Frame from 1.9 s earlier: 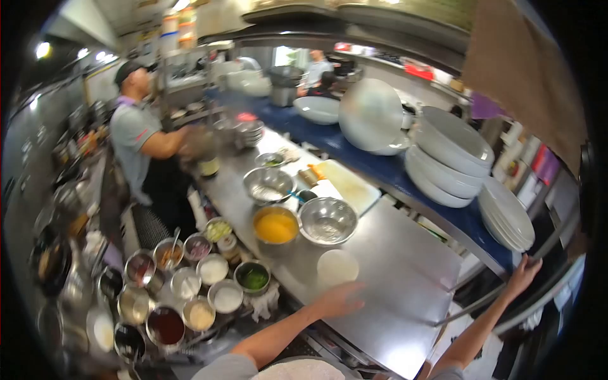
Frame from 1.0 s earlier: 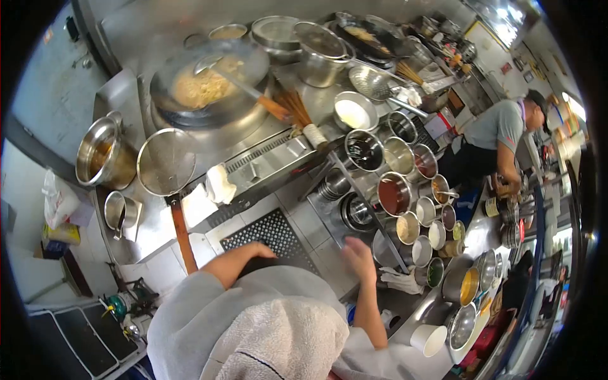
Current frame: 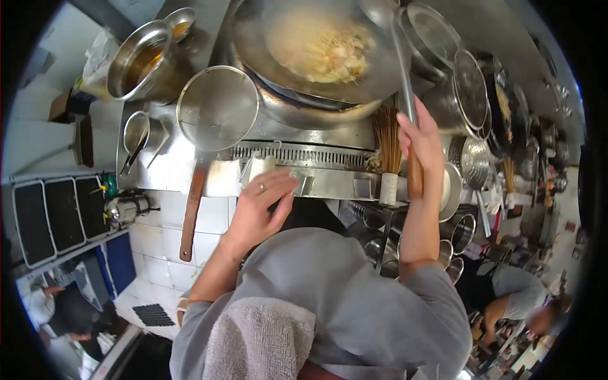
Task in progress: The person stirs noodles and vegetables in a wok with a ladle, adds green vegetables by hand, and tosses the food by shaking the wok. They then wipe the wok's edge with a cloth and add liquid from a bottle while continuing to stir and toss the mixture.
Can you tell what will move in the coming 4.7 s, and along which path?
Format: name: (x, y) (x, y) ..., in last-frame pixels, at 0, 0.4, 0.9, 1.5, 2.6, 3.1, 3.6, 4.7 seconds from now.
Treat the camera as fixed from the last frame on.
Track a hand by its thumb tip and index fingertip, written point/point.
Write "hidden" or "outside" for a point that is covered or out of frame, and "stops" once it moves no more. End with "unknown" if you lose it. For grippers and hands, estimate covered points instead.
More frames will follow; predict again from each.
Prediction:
long metal ladle with wooden handle: (406, 87) (361, 74) (401, 123) (376, 136) (379, 140) (401, 146) (387, 102) (407, 141)
left hand: (289, 196)/(294, 181) (348, 135)/(336, 98) (338, 104)/(325, 106) (339, 136)/(330, 137) (346, 123)/(334, 126) (341, 114)/(329, 118) (292, 198)/(296, 192) (317, 188)/(325, 183)
right hand: (397, 118)/(403, 97) (375, 106)/(368, 84) (408, 200)/(419, 157) (381, 187)/(376, 151) (387, 188)/(375, 172) (412, 200)/(403, 183) (376, 133)/(367, 129) (413, 193)/(405, 194)

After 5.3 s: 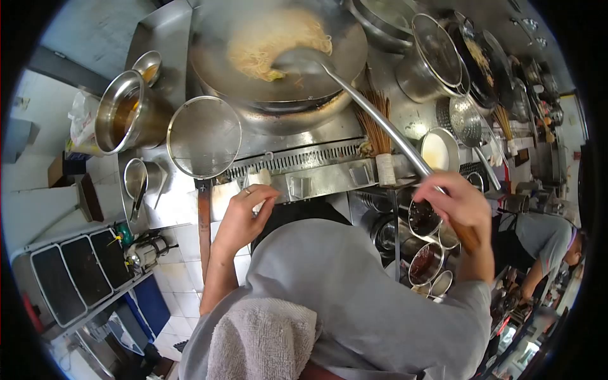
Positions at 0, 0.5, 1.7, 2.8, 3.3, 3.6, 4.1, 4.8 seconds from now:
long metal ladle with wooden handle: (391, 133) (366, 99) (354, 63) (345, 110) (345, 110) hidden hidden hidden
left hand: (272, 201)/(277, 194) (289, 145)/(291, 136) (313, 133)/(308, 117) (325, 273)/(332, 272) (372, 370)/(377, 372) outside outside (332, 370)/(330, 372)
right hand: (427, 196)/(421, 201) (368, 129)/(361, 129) (356, 97)/(351, 98) (418, 260)/(422, 235) outside/(383, 379) outside outside (352, 372)/outside

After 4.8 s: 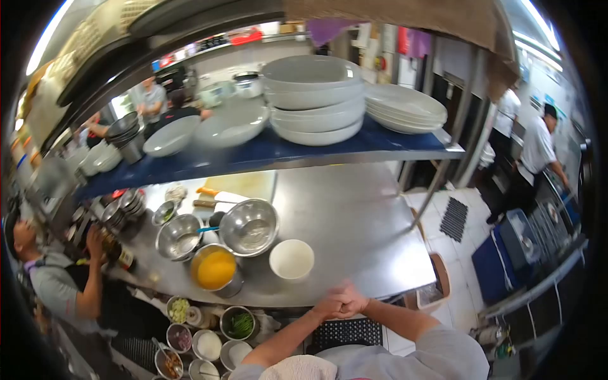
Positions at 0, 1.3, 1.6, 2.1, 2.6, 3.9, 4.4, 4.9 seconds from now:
left hand: (350, 301)/(351, 291) (360, 295)/(354, 276) (348, 309)/(358, 288) (348, 308)/(358, 287) (350, 303)/(349, 273) (348, 304)/(350, 281) stops
right hand: (331, 314)/(327, 298) (348, 310)/(342, 292) (349, 307)/(337, 303) (348, 305)/(337, 300) (348, 301)/(343, 270) (347, 301)/(346, 279) stops

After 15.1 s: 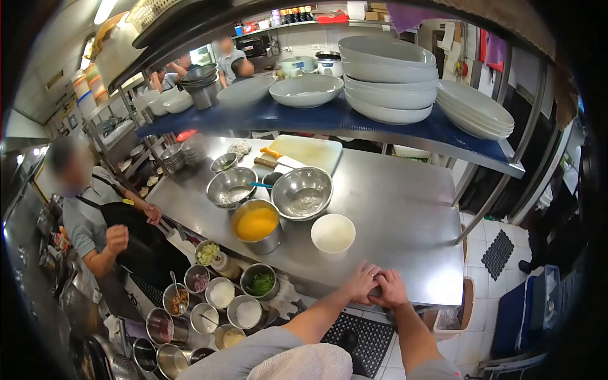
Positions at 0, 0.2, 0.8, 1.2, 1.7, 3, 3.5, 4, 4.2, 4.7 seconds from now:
left hand: (372, 300)/(381, 278) (371, 301)/(381, 275) (370, 299)/(379, 278) (371, 300)/(377, 279) (368, 297)/(378, 276) outside (247, 369)/(249, 366) outside outside unknown
right hand: (372, 296)/(376, 279) (371, 295)/(377, 279) (371, 294)/(377, 278) (371, 295)/(377, 279) (377, 293)/(381, 275) (335, 343)/(331, 338) outside outside unknown

